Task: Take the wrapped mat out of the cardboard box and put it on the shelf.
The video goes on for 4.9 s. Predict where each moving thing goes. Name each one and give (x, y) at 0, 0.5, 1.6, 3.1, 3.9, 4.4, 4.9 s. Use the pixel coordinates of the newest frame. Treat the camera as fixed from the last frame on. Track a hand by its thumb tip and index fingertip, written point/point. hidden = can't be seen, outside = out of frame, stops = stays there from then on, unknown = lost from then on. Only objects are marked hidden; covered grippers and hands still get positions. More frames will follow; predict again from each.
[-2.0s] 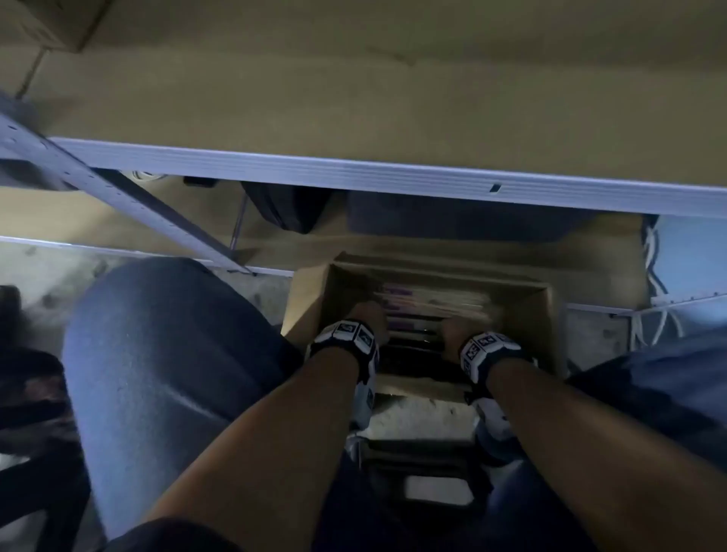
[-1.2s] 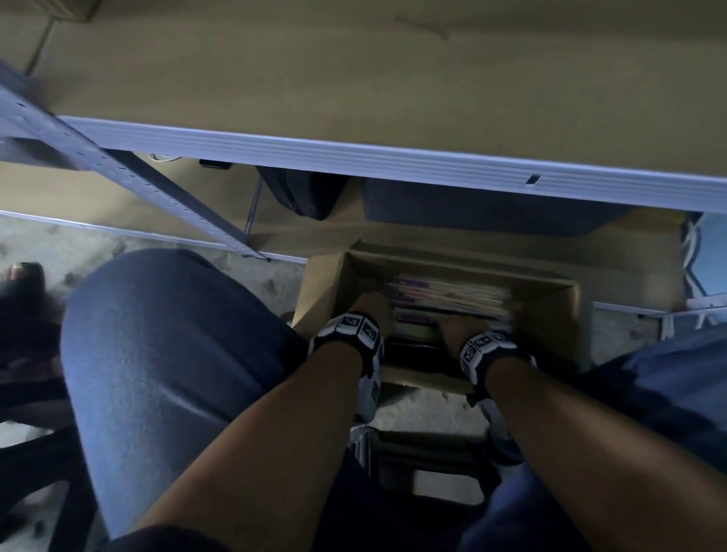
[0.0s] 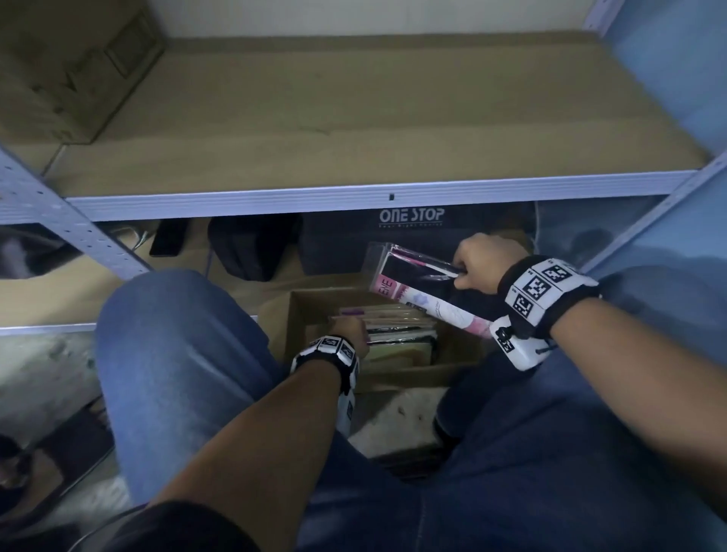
black mats in pink-labelled wrappers: (434, 291) (451, 281) (440, 273) (427, 2) (260, 52) (267, 95) (274, 107)
green and yellow ENE mat packs: hidden hidden hidden (346, 160) (188, 91) (193, 97) (199, 84)
left hand: (361, 345)/(360, 342) (376, 351)/(369, 344) (373, 353)/(387, 321) (306, 166)/(306, 160) (151, 92)/(151, 99) (148, 86)/(152, 97) (198, 80)/(183, 53)
right hand: (455, 283)/(461, 281) (481, 281)/(495, 284) (463, 271)/(480, 266) outside/(491, 6) (290, 48)/(296, 69) (289, 85)/(292, 93) (337, 96)/(335, 93)

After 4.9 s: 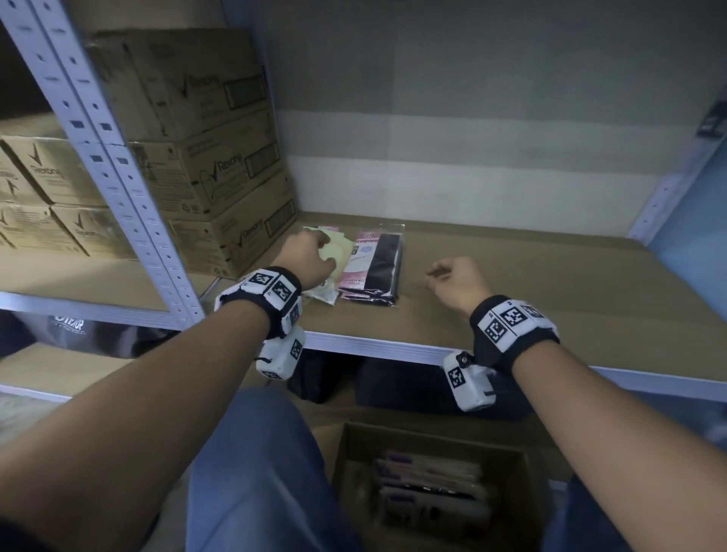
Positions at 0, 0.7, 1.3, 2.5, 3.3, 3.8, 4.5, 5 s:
green and yellow ENE mat packs: (331, 259) (320, 270) stops
beige mat in purple-labelled wrapper: hidden hidden hidden hidden (415, 497) (440, 477) (503, 449) (521, 445)
left hand: (332, 258)/(325, 239) (435, 403)/(433, 390) (403, 482)/(400, 479) (360, 488)/(353, 468) (356, 494)/(353, 467) (360, 509)/(369, 453) (394, 500)/(395, 488) (406, 499)/(409, 486)
right hand: (426, 279)/(424, 275) (471, 401)/(463, 396) (460, 484)/(456, 487) (437, 490)/(433, 482) (441, 482)/(434, 475) (458, 461)/(453, 448) (515, 443)/(522, 437) (534, 442)/(540, 439)

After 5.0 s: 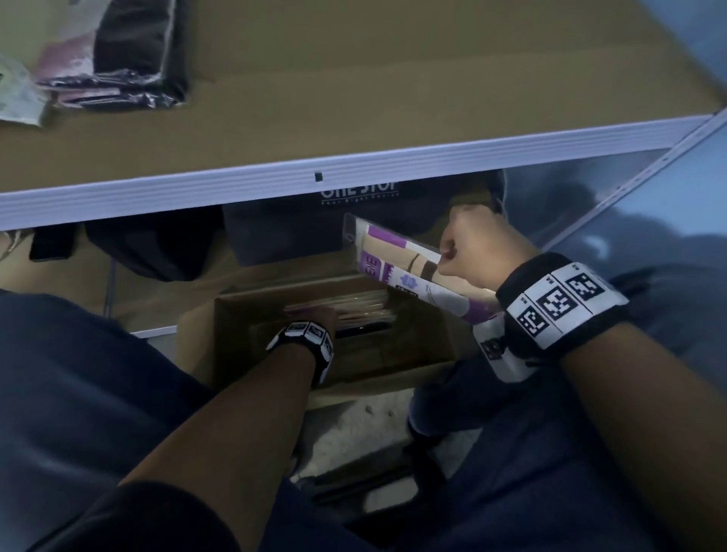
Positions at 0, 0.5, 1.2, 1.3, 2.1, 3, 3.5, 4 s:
beige mat in purple-labelled wrapper: (420, 271) (422, 252) (449, 270) (456, 264) outside outside (105, 28) (105, 28)
green and grey ENE mat pack: hidden (353, 331) (365, 333) (369, 335) (243, 225) outside outside outside
left hand: (318, 344)/(321, 330) (331, 325)/(333, 313) (329, 318)/(332, 325) (329, 314)/(336, 322) (176, 223)/(151, 217) outside outside (96, 103)/(104, 84)
right hand: (436, 261)/(443, 256) (442, 240)/(451, 236) (472, 257)/(480, 252) (489, 251)/(502, 251) outside outside outside (236, 105)/(225, 109)

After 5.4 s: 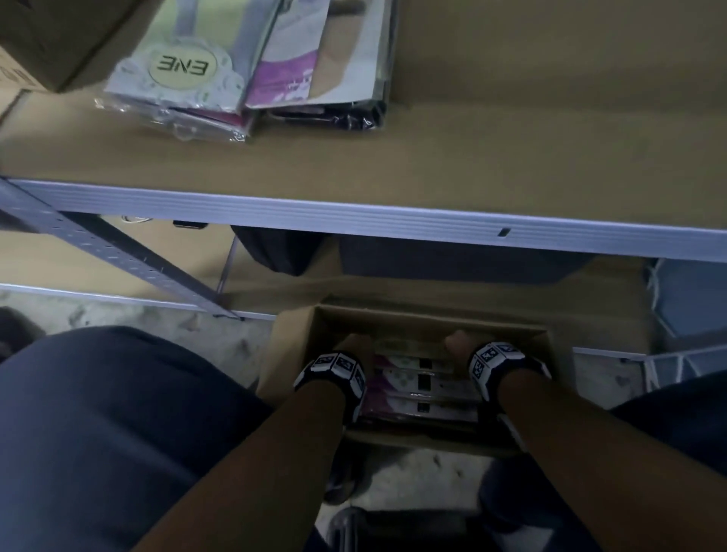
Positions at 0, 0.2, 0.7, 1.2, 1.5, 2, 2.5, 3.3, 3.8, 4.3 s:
bundle of beige and green mat packs: (411, 347) (411, 347) (405, 348) (420, 345) (444, 333) (589, 317) (567, 310) (550, 310) (569, 347) outside
beige mat in pink-labelled wrapper: hidden hidden hidden hidden hidden hidden hidden hidden (465, 373) (519, 352)
left hand: (371, 371)/(362, 351) (371, 366)/(365, 347) (363, 357)/(356, 354) (364, 362)/(359, 353) (374, 383)/(366, 370) (406, 395)/(409, 373) (414, 391)/(421, 360) (422, 385)/(441, 351) (451, 365)/(455, 358) (482, 327)/(494, 326)
right hand: (454, 364)/(447, 343) (459, 375)/(445, 350) (444, 356)/(437, 353) (466, 346)/(463, 346) (491, 346)/(493, 340) (645, 383)/(652, 377) (615, 345)/(650, 359) (621, 335)/(622, 345) (646, 380)/(626, 368) outside

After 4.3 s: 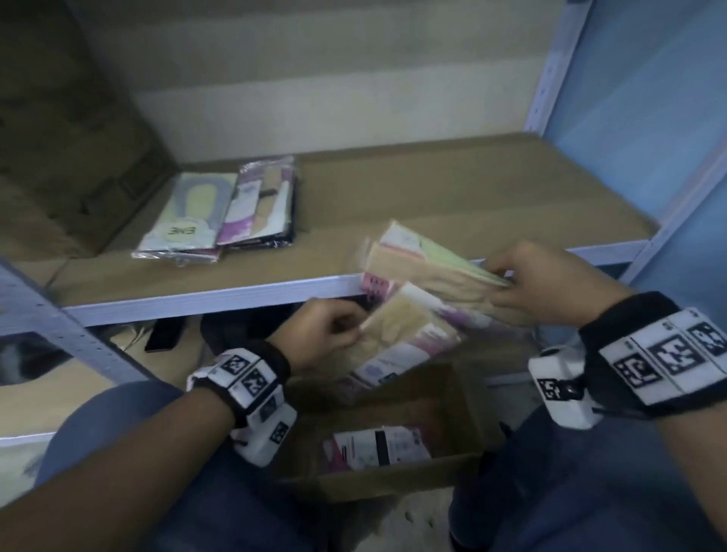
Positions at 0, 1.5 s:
bundle of beige and green mat packs: (437, 273) (253, 194)
beige mat in pink-labelled wrapper: (386, 344) (189, 208)
left hand: (363, 334)/(369, 331) (165, 191)/(151, 183)
right hand: (486, 299)/(492, 304) (282, 192)/(292, 192)

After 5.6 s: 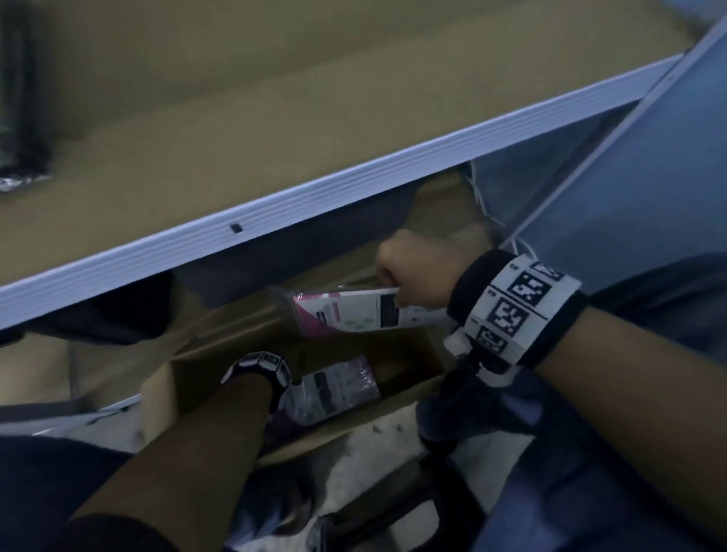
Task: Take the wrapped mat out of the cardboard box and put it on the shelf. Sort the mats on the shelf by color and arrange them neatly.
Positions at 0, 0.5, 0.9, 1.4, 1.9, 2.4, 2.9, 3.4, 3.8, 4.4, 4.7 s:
pink and white mat pack: (358, 310) (346, 305) (360, 301) (373, 307) (303, 205) hidden outside outside outside outside outside
purple and white mat pack: (327, 392) (330, 387) (333, 382) (338, 375) (230, 324) hidden outside outside outside outside outside
right hand: (397, 292)/(391, 287) (384, 280)/(379, 276) (393, 278)/(386, 272) (412, 296)/(407, 280) (374, 218)/(381, 195) unknown

